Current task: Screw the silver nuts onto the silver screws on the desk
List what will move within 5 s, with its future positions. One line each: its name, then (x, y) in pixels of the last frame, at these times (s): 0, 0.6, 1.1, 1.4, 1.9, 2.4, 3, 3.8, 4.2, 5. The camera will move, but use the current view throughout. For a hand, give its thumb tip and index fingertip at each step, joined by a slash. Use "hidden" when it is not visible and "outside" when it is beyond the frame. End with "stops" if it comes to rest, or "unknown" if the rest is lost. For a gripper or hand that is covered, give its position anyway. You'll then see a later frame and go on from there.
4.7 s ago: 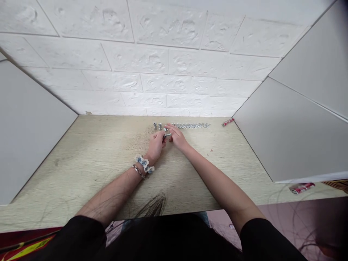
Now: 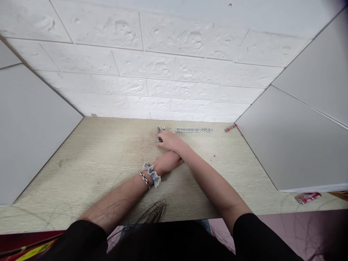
silver screw: hidden (161, 137) (177, 140) (177, 141) (175, 141) (176, 143) (175, 144) (178, 141) (177, 142) (178, 144)
silver nut: hidden hidden hidden hidden hidden hidden hidden (180, 134) (179, 141) (179, 144)
left hand: (184, 158)/(187, 153) (185, 157)/(188, 152) (180, 141)/(179, 146) (180, 142)/(178, 147) (180, 143)/(178, 147) (180, 144)/(179, 148) (180, 145)/(179, 149) (180, 142)/(181, 146) (179, 145)/(182, 146) (179, 146)/(183, 146)
right hand: (158, 144)/(159, 142) (159, 140)/(159, 139) (181, 142)/(177, 140) (180, 144)/(177, 143) (179, 140)/(178, 143) (171, 132)/(169, 131) (163, 130)/(163, 130) (178, 137)/(177, 132) (179, 143)/(176, 140) (179, 144)/(176, 143)

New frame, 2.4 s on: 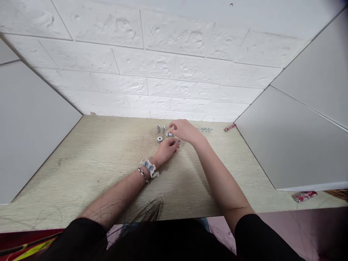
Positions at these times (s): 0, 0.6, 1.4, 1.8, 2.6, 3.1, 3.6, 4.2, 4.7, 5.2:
silver nut: hidden hidden (180, 134) (180, 140) (180, 143) (179, 141) (179, 142) (178, 140) stops
right hand: (171, 131)/(169, 131) (163, 129)/(163, 129) (179, 136)/(177, 131) (179, 142)/(176, 140) (179, 143)/(176, 142) (181, 142)/(175, 137) (181, 142)/(174, 140) (177, 142)/(174, 133) (182, 140)/(180, 133) (179, 140)/(177, 138)

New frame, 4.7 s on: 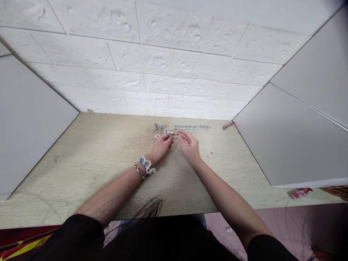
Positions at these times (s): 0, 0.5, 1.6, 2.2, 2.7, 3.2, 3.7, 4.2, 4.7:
left hand: (176, 136)/(174, 142) (178, 139)/(177, 145) (175, 133)/(176, 140) (178, 138)/(179, 134) (176, 135)/(176, 132) (178, 137)/(175, 129) (174, 134)/(173, 129) (178, 138)/(176, 128) (171, 131)/(169, 125)
right hand: (179, 137)/(177, 130) (176, 138)/(174, 135) (176, 138)/(174, 138) (172, 144)/(172, 136) (174, 140)/(170, 136) (170, 144)/(168, 134) (177, 139)/(174, 138) (171, 142)/(168, 134) (177, 139)/(175, 142)

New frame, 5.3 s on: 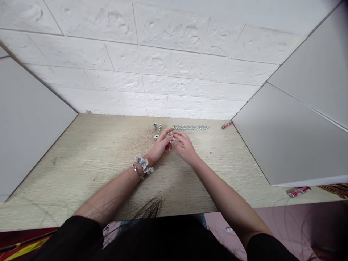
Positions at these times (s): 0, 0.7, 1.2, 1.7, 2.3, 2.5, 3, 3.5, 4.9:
silver screw: (172, 141) (170, 138) (170, 138) (171, 138) (172, 139) (173, 139) (176, 138) (178, 140) (173, 132)
silver nut: (173, 141) (171, 138) (171, 138) (171, 138) (173, 139) (174, 139) (176, 138) (179, 140) (173, 132)
left hand: (174, 136)/(175, 130) (171, 133)/(171, 128) (179, 142)/(176, 130) (171, 133)/(167, 125) (179, 140)/(173, 128) (174, 135)/(169, 126) (177, 138)/(179, 135) (179, 139)/(178, 135) (179, 149)/(182, 146)
right hand: (171, 141)/(168, 135) (178, 139)/(179, 143) (171, 145)/(168, 137) (173, 141)/(171, 140) (172, 143)/(167, 138) (172, 142)/(169, 138) (175, 140)/(171, 138) (175, 139)/(174, 139) (174, 125)/(173, 125)

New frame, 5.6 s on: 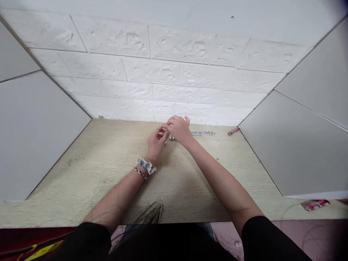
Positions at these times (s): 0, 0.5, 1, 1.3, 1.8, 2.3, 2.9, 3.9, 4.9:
silver screw: (163, 131) (149, 125) (154, 126) (155, 127) (180, 140) stops
silver nut: hidden hidden hidden hidden (183, 130) (183, 139) stops
left hand: (169, 132)/(166, 125) (154, 126)/(156, 130) (157, 128)/(160, 130) (158, 128)/(160, 129) (182, 143)/(183, 143) (181, 144)/(183, 141) (181, 144)/(184, 143) (182, 142)/(183, 143) (179, 142)/(182, 140)
right hand: (165, 123)/(165, 129) (162, 125)/(160, 124) (160, 130)/(162, 131) (160, 128)/(161, 130) (183, 134)/(180, 128) (184, 142)/(180, 138) (183, 142)/(180, 140) (183, 139)/(178, 134) (182, 142)/(179, 140)

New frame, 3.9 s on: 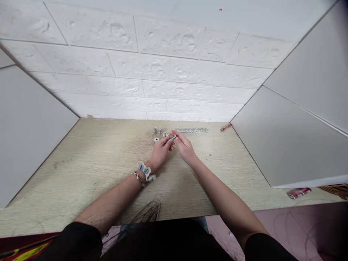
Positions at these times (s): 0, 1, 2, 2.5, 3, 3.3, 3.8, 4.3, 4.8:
right hand: (176, 137)/(170, 132) (175, 140)/(172, 138) (176, 139)/(177, 146) (177, 138)/(178, 146) (177, 138)/(177, 142) (177, 139)/(175, 137) (177, 139)/(175, 138) (177, 139)/(176, 138) (174, 142)/(172, 142)

